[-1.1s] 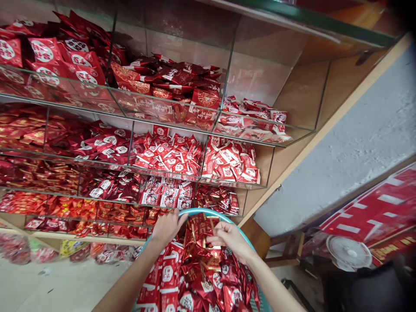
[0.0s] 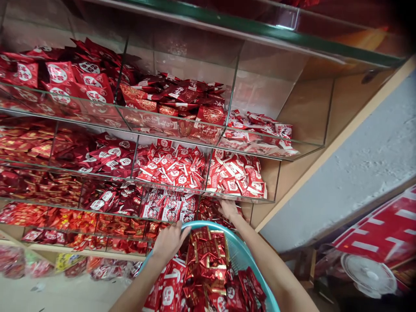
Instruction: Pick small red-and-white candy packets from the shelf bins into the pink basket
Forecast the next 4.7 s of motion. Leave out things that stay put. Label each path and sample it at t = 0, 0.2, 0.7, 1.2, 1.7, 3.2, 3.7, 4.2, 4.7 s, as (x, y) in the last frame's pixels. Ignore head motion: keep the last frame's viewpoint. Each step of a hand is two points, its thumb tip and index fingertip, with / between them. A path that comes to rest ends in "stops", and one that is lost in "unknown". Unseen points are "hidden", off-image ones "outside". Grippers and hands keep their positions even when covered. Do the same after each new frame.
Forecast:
teal plastic basket of candy packets: (207, 277) (208, 282) (208, 285) (208, 287) (207, 287) (208, 291) (204, 276) (209, 281) (205, 289)
right hand: (221, 207)/(217, 198) (224, 204)/(221, 197) (237, 208)/(234, 202) (228, 211)/(236, 204) (218, 207)/(215, 205) (222, 202)/(221, 203) unknown

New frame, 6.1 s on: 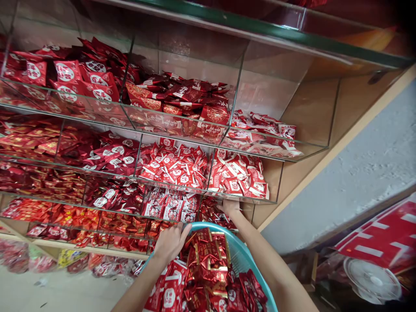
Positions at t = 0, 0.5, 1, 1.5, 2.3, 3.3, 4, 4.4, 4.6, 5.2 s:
teal plastic basket of candy packets: (207, 277) (208, 281) (208, 287) (205, 289) (205, 290) (204, 287) (204, 292) stops
small red-and-gold candy packet: hidden hidden (222, 215) (216, 230) (193, 236) hidden hidden hidden hidden hidden
small red-and-gold candy packet: hidden hidden hidden hidden hidden hidden (215, 218) (214, 237) (205, 238) (199, 240)
left hand: (190, 227)/(183, 230) (190, 228)/(184, 229) (189, 227)/(184, 229) (193, 243)/(190, 228) (193, 239)/(189, 228) (194, 238)/(188, 228) (189, 231)/(188, 227) (195, 253)/(188, 224) (196, 252)/(188, 225) (191, 238)/(188, 226)

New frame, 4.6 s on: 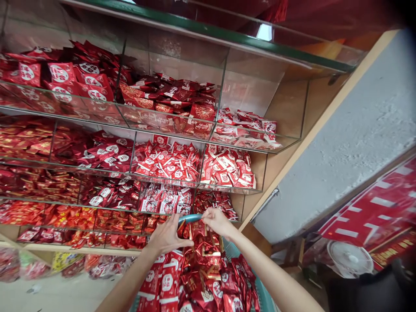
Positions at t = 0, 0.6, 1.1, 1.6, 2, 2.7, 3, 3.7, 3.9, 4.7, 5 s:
left hand: (191, 241)/(183, 217) (186, 229)/(183, 218) (190, 237)/(183, 217) (190, 235)/(184, 217) stops
right hand: (204, 221)/(204, 219) (198, 223)/(198, 223) (220, 200)/(216, 200) (218, 207)/(214, 204) (220, 202)/(217, 201) (226, 207)/(221, 205) (220, 211)/(217, 204) (222, 216)/(220, 215) (225, 215)/(221, 212) (215, 217)/(217, 213) (216, 213)/(217, 214)

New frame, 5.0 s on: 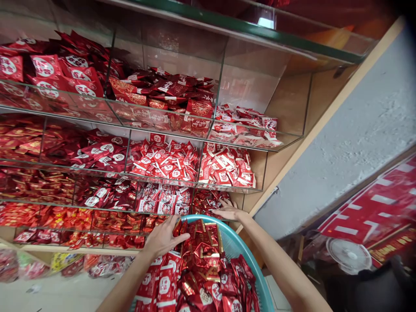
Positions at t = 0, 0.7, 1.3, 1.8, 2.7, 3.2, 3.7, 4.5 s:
small red-and-gold candy packet: hidden (221, 210) (205, 228) hidden hidden hidden hidden hidden
left hand: (187, 233)/(181, 218) (173, 221)/(182, 216) (173, 224)/(181, 216) stops
right hand: (215, 213)/(216, 213) (222, 203)/(221, 211) (208, 218)/(208, 229) (205, 220)/(204, 230) (224, 221)/(219, 206) (229, 206)/(221, 200) (225, 207)/(226, 205) (224, 205)/(226, 203)

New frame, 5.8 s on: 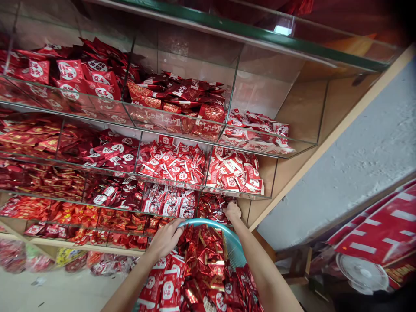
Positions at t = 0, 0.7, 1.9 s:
right hand: (225, 209)/(229, 207) (232, 206)/(232, 203) (219, 209)/(219, 203)

